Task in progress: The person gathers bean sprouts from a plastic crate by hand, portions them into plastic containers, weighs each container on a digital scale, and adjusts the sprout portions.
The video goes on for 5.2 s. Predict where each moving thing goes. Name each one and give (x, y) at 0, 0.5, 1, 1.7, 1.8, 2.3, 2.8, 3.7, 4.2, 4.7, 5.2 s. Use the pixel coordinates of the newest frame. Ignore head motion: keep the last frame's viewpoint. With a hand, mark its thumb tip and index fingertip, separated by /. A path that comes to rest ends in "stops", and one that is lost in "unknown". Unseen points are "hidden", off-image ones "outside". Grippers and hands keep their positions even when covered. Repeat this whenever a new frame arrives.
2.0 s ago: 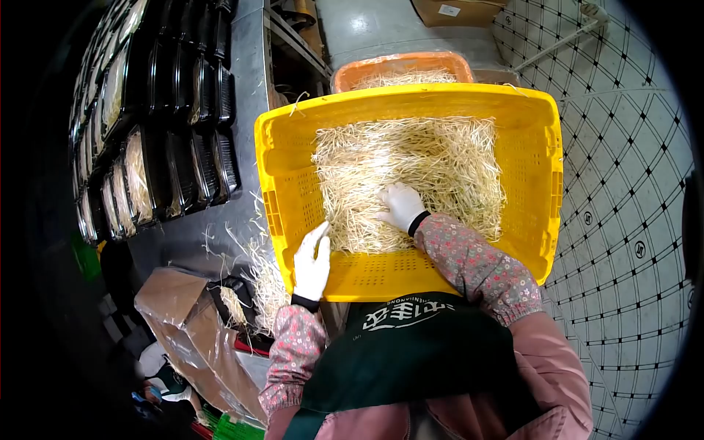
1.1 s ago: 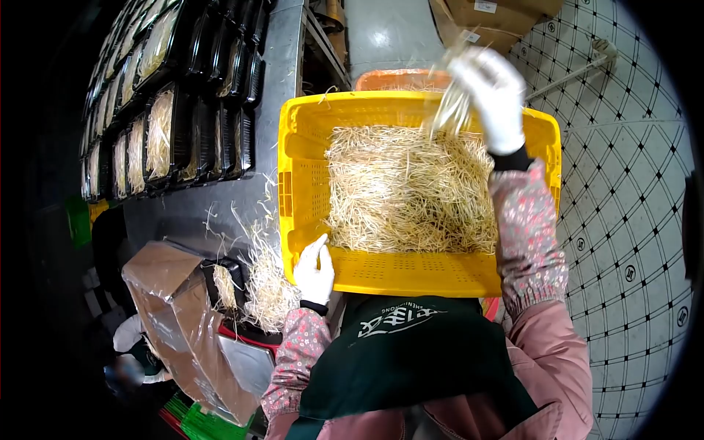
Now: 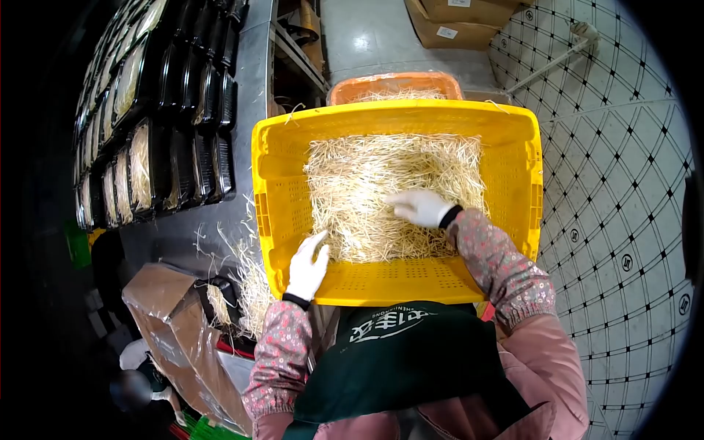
black plastic tray: (218, 302) (218, 302) (218, 302) (218, 302) (218, 302) (218, 302) (218, 302) (226, 295) (214, 300) (228, 342) (237, 387)
bundle of bean sprouts: hidden hidden (372, 221) (365, 187) (357, 204) (379, 203) (356, 195) (348, 240) (353, 234) (235, 310) (238, 409)
left hand: (326, 248)/(324, 233) (349, 205)/(346, 186) (365, 251)/(350, 201) (354, 245)/(363, 218) (357, 252)/(359, 221) (366, 221)/(356, 206) (355, 236)/(349, 203) (232, 330)/(238, 329) (230, 332)/(219, 328) (238, 373)/(223, 368) (254, 408)/(248, 403)
right hand: (397, 213)/(386, 198) (383, 178)/(376, 156) (391, 243)/(389, 196) (381, 205)/(377, 180) (382, 230)/(362, 181) (405, 211)/(396, 190) (374, 215)/(373, 178) (366, 248)/(351, 201) (373, 250)/(360, 204) (256, 311)/(224, 292) (241, 399)/(233, 401)

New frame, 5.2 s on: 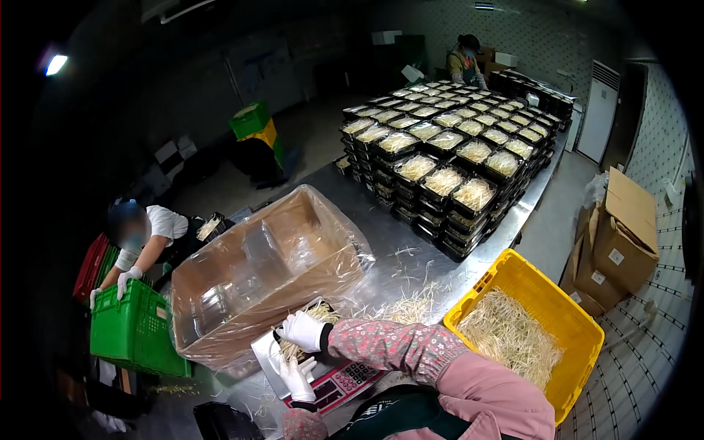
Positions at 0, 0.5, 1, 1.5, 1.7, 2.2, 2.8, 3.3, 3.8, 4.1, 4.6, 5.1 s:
clear plastic lid: hidden hidden hidden hidden hidden hidden hidden hidden (235, 283) (241, 285) (282, 253) (278, 317)
bundle of bean sprouts: (297, 339) (304, 326) (316, 332) (314, 329) stops
pinch of bean sprouts: hidden hidden hidden (339, 296) (363, 285) (366, 299) hidden hidden hidden hidden hidden hidden
left hand: (292, 357)/(283, 348) (299, 340)/(282, 323) (308, 336)/(297, 322) (306, 338)/(291, 326) (274, 341)/(265, 327) (333, 336)/(315, 315) (283, 342)/(262, 329) (309, 331)/(302, 321) (305, 339)/(300, 324) (304, 341)/(293, 323) (294, 340)/(281, 322) (246, 344)/(245, 331)
right hand: (298, 339)/(289, 330) (300, 354)/(292, 336) (334, 325)/(332, 318) (349, 290)/(349, 287) (374, 285)/(376, 282) (370, 298)/(371, 293) (342, 298)/(337, 273) (308, 329)/(307, 316) (246, 290)/(244, 278) (248, 294)/(245, 287) (285, 241)/(282, 235) (305, 295)/(298, 287)

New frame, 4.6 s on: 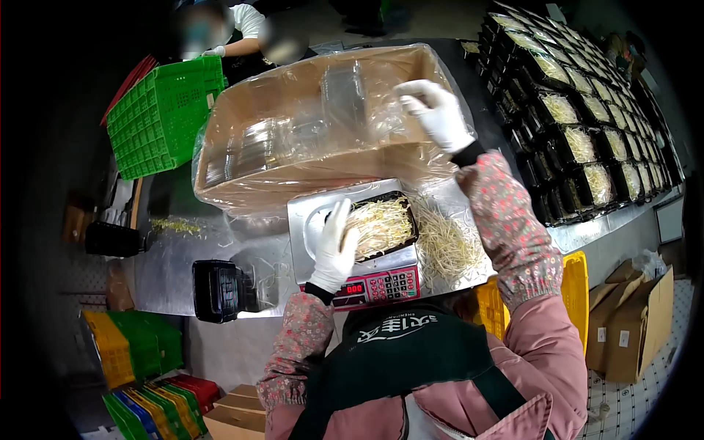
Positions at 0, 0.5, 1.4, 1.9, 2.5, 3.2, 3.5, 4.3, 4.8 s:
clear plastic lid: (394, 114) (352, 202) (308, 243) (309, 245) (345, 193) (291, 229) (347, 210) (368, 224) (376, 220)
bundle of bean sprouts: (376, 225) (376, 225) (355, 237) (351, 233) (367, 225) (353, 232) (367, 230) (368, 227) (375, 221)
left hand: (354, 233)/(348, 203) (289, 220)/(292, 199) (287, 231)/(282, 214) (285, 234)/(286, 217) (320, 197)/(324, 183) (267, 221)/(268, 206) (297, 230)/(279, 212) (326, 213)/(329, 208) (344, 251)/(337, 250)
right hand: (403, 100)/(400, 90) (402, 188)/(395, 170) (355, 258)/(350, 203) (360, 249)/(344, 209) (370, 234)/(381, 197) (361, 228)/(352, 209) (400, 198)/(400, 155) (389, 190)/(389, 194) (412, 234)/(424, 228)

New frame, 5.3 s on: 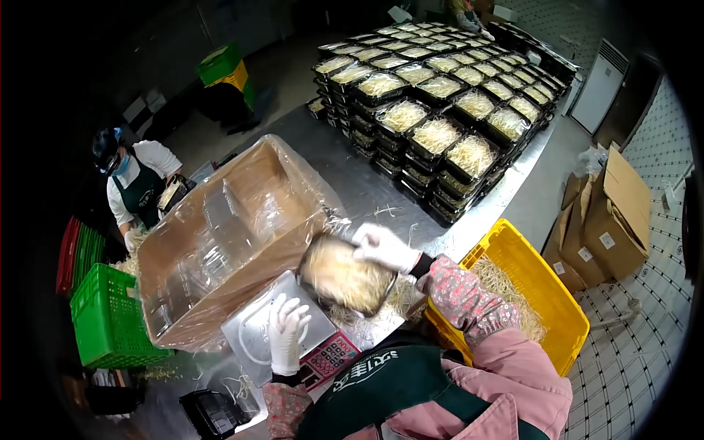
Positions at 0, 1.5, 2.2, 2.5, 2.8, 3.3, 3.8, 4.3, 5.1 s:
black plastic tray: (347, 275) hidden hidden (510, 128) stops
black plastic tray: hidden (203, 417) (150, 349) (352, 247) (358, 259) (343, 260) stops
clear plastic lid: (347, 273) hidden hidden (511, 126) stops
handful of bean sprouts: hidden hidden hidden hidden hidden (530, 329) (538, 309) hidden hidden
left hand: (296, 313)/(286, 296) (210, 392)/(192, 405) (157, 362)/(159, 361) (345, 280)/(348, 270) (391, 279)/(393, 258) (478, 306)/(478, 293) (479, 290)/(476, 280) (490, 304)/(499, 288) (464, 343)/(482, 309)
right hand: (353, 257)/(357, 246) (396, 201)/(395, 190) (410, 266)/(407, 258) (508, 320)/(508, 312) (573, 367)/(576, 362) (515, 327)/(534, 325) (534, 322)/(541, 307) (506, 312)/(520, 298) (480, 354)/(499, 327)

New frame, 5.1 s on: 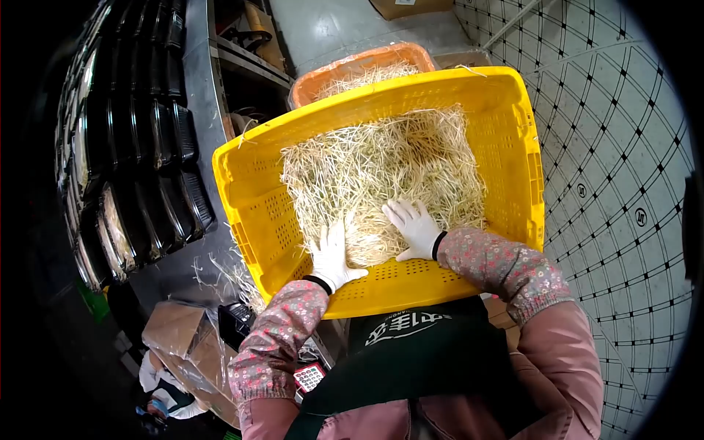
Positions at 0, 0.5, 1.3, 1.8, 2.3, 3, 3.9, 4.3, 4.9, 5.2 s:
black plastic tray: (236, 324) (236, 324) (236, 324) (236, 324) (236, 324) (240, 322) (220, 406) (269, 397) (274, 404) (274, 404)
bundle of bean sprouts: (371, 236) (373, 207) (362, 208) (348, 207) (326, 247) (338, 205) (231, 391) (269, 426) (275, 428) (275, 428)
left hand: (366, 270)/(340, 218) (350, 246)/(342, 220) (349, 224)/(333, 195) (344, 242)/(333, 206) (235, 315)/(224, 304) (236, 355)/(238, 359) (233, 416)/(215, 433) (277, 416)/(268, 415) (279, 421)/(267, 422) (278, 434)/(264, 438)
right hand: (397, 258)/(383, 206) (402, 190)/(396, 182) (387, 212)/(376, 183) (380, 207)/(356, 186) (353, 265)/(327, 214) (361, 218)/(346, 172) (239, 373)/(216, 371) (272, 415)/(261, 420) (261, 425)/(244, 425) (261, 406)/(232, 408)

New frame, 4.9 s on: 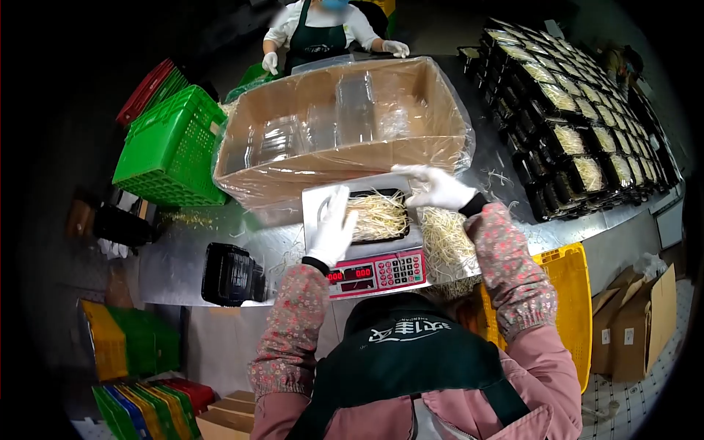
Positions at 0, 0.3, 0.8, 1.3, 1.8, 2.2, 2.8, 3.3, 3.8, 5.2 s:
pinch of bean sprouts: hidden hidden hidden hidden hidden (449, 221) (440, 203) (372, 180) hidden hidden
left hand: (353, 214)/(344, 190) (348, 210)/(339, 181) (378, 217)/(370, 192) (365, 229)/(334, 196) (380, 219)/(364, 190) (386, 219)/(365, 182) (368, 222)/(356, 200) (327, 203)/(315, 188) (361, 214)/(357, 196) (367, 216)/(361, 194)
right hand: (409, 206)/(394, 169) (414, 211)/(413, 163) (412, 186)/(411, 185) (385, 194)/(380, 186) (382, 191)/(373, 177) (457, 249)/(472, 206) (445, 208)/(448, 202) (382, 187)/(377, 178) (404, 192)/(405, 191) (417, 184)/(418, 182)

